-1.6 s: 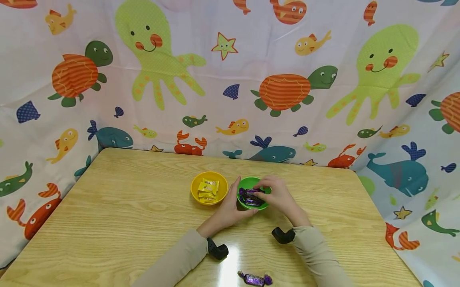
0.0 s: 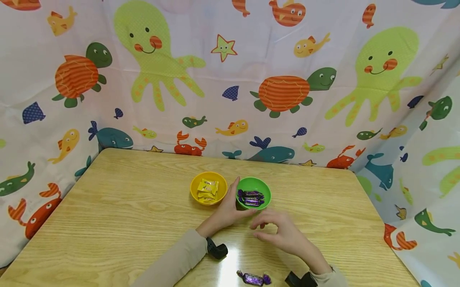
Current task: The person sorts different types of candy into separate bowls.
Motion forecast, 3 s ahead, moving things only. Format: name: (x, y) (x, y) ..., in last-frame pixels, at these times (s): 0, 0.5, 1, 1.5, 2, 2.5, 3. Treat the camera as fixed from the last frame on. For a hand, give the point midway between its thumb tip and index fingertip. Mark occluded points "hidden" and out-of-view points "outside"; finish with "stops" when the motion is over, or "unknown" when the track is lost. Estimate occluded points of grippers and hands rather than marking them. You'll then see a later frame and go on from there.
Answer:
purple wrapped candy: (253, 279) (253, 279) (251, 274) (251, 272) (253, 237) (251, 197) (250, 200)
right hand: (253, 230) (250, 270) (253, 273) (254, 271) (255, 236) (257, 198) (254, 201)

